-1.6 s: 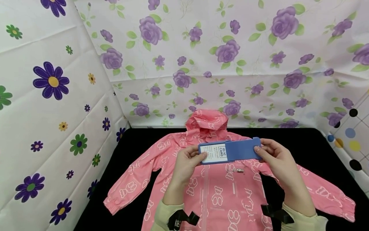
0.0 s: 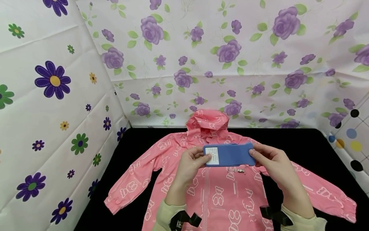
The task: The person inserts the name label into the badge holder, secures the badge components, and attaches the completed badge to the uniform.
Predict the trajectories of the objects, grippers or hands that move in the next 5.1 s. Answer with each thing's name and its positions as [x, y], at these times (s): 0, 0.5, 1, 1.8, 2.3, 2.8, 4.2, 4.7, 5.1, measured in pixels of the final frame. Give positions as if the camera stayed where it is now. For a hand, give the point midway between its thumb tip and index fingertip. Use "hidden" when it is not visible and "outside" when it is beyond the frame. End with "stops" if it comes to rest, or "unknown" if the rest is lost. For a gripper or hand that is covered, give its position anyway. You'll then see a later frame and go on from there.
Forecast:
blue badge holder back cover: [236, 155] [235, 155] [232, 156] [227, 158] [227, 159] [227, 159] [224, 158] [221, 156] [219, 154]
right hand: [247, 146] [247, 147] [243, 151] [239, 156] [238, 155] [237, 156] [234, 152] [239, 149] [243, 148]

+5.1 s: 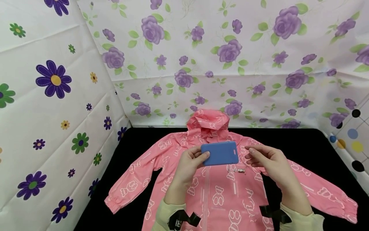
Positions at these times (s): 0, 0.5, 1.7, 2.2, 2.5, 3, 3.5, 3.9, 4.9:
metal badge clip with clear strap: [240, 171] [240, 171] [240, 171] [241, 172] [241, 171] [240, 170] [239, 168] [246, 160] [253, 148]
right hand: [244, 147] [241, 156] [238, 168] [238, 171] [238, 171] [239, 169] [239, 165] [241, 159] [251, 145]

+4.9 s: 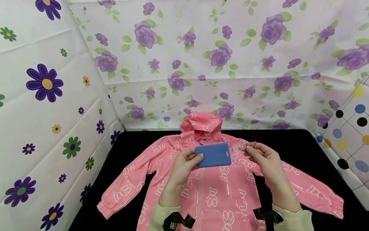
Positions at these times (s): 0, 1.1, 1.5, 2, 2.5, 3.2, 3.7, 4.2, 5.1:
blue badge holder with ID card: [213, 155] [213, 156] [213, 156] [212, 158] [211, 159] [224, 170] [219, 175] [213, 177] [215, 175]
blue badge holder back cover: [213, 155] [213, 156] [213, 156] [212, 158] [211, 159] [224, 170] [219, 175] [213, 177] [215, 175]
metal badge clip with clear strap: [243, 148] [235, 153] [235, 154] [233, 156] [230, 159] [228, 161] [227, 165] [225, 165] [227, 162]
left hand: [201, 152] [202, 152] [201, 153] [201, 152] [199, 150] [207, 151] [214, 161] [215, 167] [217, 170]
right hand: [243, 146] [235, 149] [234, 149] [232, 151] [231, 154] [230, 157] [227, 160] [226, 161] [225, 156]

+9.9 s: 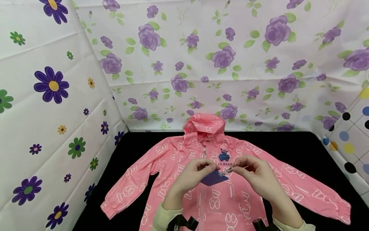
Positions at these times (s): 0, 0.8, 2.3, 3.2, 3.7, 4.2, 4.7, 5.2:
blue badge holder with ID card: [214, 178] [208, 190] [214, 187] [219, 187] [221, 189] [220, 187] [221, 187] [217, 188]
metal badge clip with clear strap: [228, 171] [227, 176] [226, 162] [228, 165] [226, 166] [224, 165] stops
left hand: [215, 166] [221, 171] [214, 167] [218, 166] [223, 157] [221, 158] stops
right hand: [229, 165] [230, 172] [231, 157] [231, 159] [228, 158] [226, 158] stops

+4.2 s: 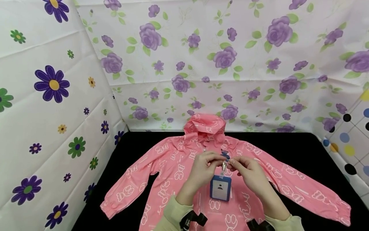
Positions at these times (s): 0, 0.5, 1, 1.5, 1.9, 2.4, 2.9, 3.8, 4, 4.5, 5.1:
blue badge holder with ID card: [220, 188] [221, 188] [218, 189] [215, 190] [214, 189] [212, 187] [213, 186] [219, 183] [218, 185] stops
metal badge clip with clear strap: [224, 166] [224, 167] [222, 167] [221, 168] [221, 168] [220, 168] [221, 167] [219, 160] [219, 161] [221, 165] [222, 166]
left hand: [222, 158] [221, 158] [219, 159] [219, 159] [218, 159] [218, 159] [218, 159] [216, 151] [215, 153] [217, 157] [217, 159]

